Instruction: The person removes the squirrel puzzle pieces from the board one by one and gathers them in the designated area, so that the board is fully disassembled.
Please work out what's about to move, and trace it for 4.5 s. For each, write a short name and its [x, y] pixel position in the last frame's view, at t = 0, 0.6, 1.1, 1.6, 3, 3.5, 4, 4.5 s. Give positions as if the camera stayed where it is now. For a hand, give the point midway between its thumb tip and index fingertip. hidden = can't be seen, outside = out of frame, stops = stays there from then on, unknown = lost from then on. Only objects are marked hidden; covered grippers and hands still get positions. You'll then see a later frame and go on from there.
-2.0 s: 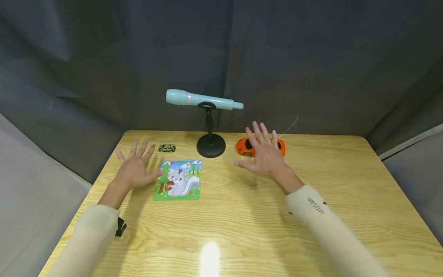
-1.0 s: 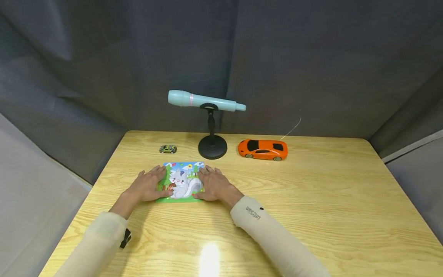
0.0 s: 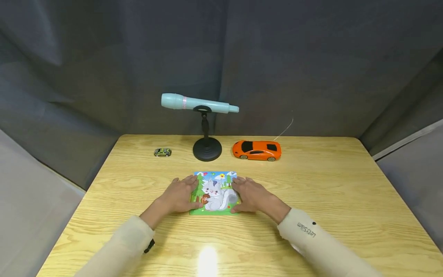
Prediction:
squirrel puzzle board: [215, 192] [230, 199] stops
puzzle piece with sun and small trees: [228, 179] [244, 185] [244, 185] [245, 185] [245, 186] [244, 185] [245, 185] [258, 181]
puzzle piece with blue sky and squirrel ears: [215, 177] [230, 182] stops
puzzle piece with large green treetop: [201, 178] [215, 184] stops
puzzle piece with squirrel tail: [230, 194] [246, 201] stops
puzzle piece with squirrel face: [215, 192] [230, 198] stops
left hand: [208, 191] [223, 197] [226, 196] [242, 203] unknown
right hand: [237, 196] [253, 203] [253, 199] [255, 183] [252, 187] [252, 186] [251, 179] [266, 173]

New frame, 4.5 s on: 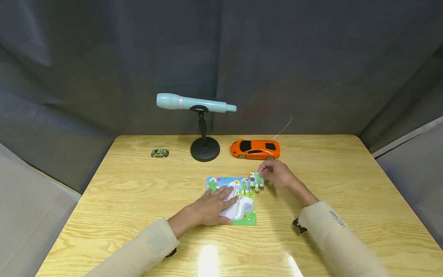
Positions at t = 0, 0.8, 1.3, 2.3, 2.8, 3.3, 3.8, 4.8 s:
puzzle piece with sun and small trees: [257, 181] [297, 180] [306, 181] stops
puzzle piece with blue sky and squirrel ears: [230, 182] [230, 182] [230, 182] [230, 182] [230, 182] [228, 183] [229, 184] [246, 184]
right hand: [265, 173] [303, 172] [311, 174] [268, 169] [242, 180] [240, 181] [240, 180] [257, 178]

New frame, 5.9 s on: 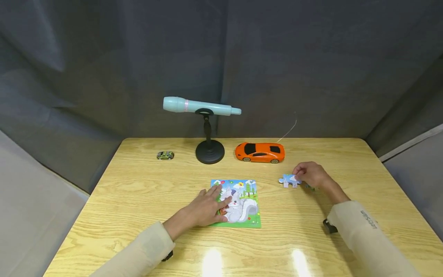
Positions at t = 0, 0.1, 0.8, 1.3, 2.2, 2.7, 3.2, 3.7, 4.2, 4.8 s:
puzzle piece with large green treetop: [217, 183] [217, 183] [217, 183] [217, 183] [217, 183] [217, 186] [217, 186] [219, 187] [238, 183] [264, 181]
right hand: [299, 175] [299, 175] [297, 171] [270, 170] [232, 185] [229, 184] [231, 183] [230, 180] [248, 175] [272, 172]

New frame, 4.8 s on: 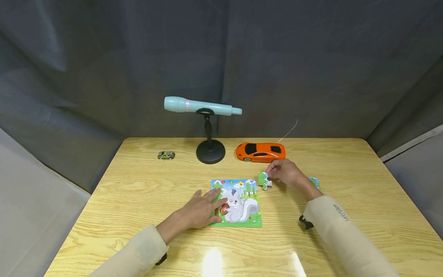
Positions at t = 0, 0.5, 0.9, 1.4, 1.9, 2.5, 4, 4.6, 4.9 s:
puzzle piece with squirrel tail: [251, 203] [251, 203] [251, 203] [251, 203] [251, 203] [250, 203] [262, 197] [295, 191] [307, 194]
right hand: [273, 172] [280, 174] [282, 173] [273, 176] [262, 188] [253, 194] [269, 189] [301, 184] [312, 185]

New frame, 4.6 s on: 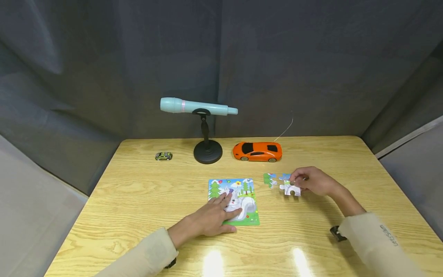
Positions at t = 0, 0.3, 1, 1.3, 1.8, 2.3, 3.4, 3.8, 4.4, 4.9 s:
puzzle piece with squirrel tail: [291, 189] [303, 192] [314, 198] stops
right hand: [297, 181] [308, 182] [320, 188] [319, 189] [313, 185] [281, 184] [239, 191] [238, 191] [238, 190] [240, 187]

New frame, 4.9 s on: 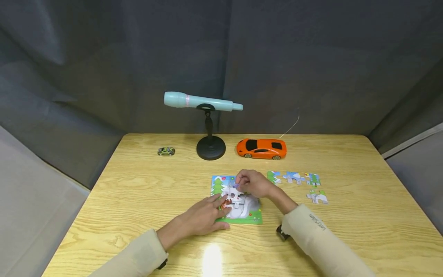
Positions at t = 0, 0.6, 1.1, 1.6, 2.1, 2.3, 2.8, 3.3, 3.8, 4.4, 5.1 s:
puzzle piece with squirrel face: [237, 197] [260, 195] [284, 193] [297, 197] stops
right hand: [244, 185] [267, 182] [290, 181] [300, 184] [301, 187] [301, 186] [282, 183] [250, 185] [233, 191] stops

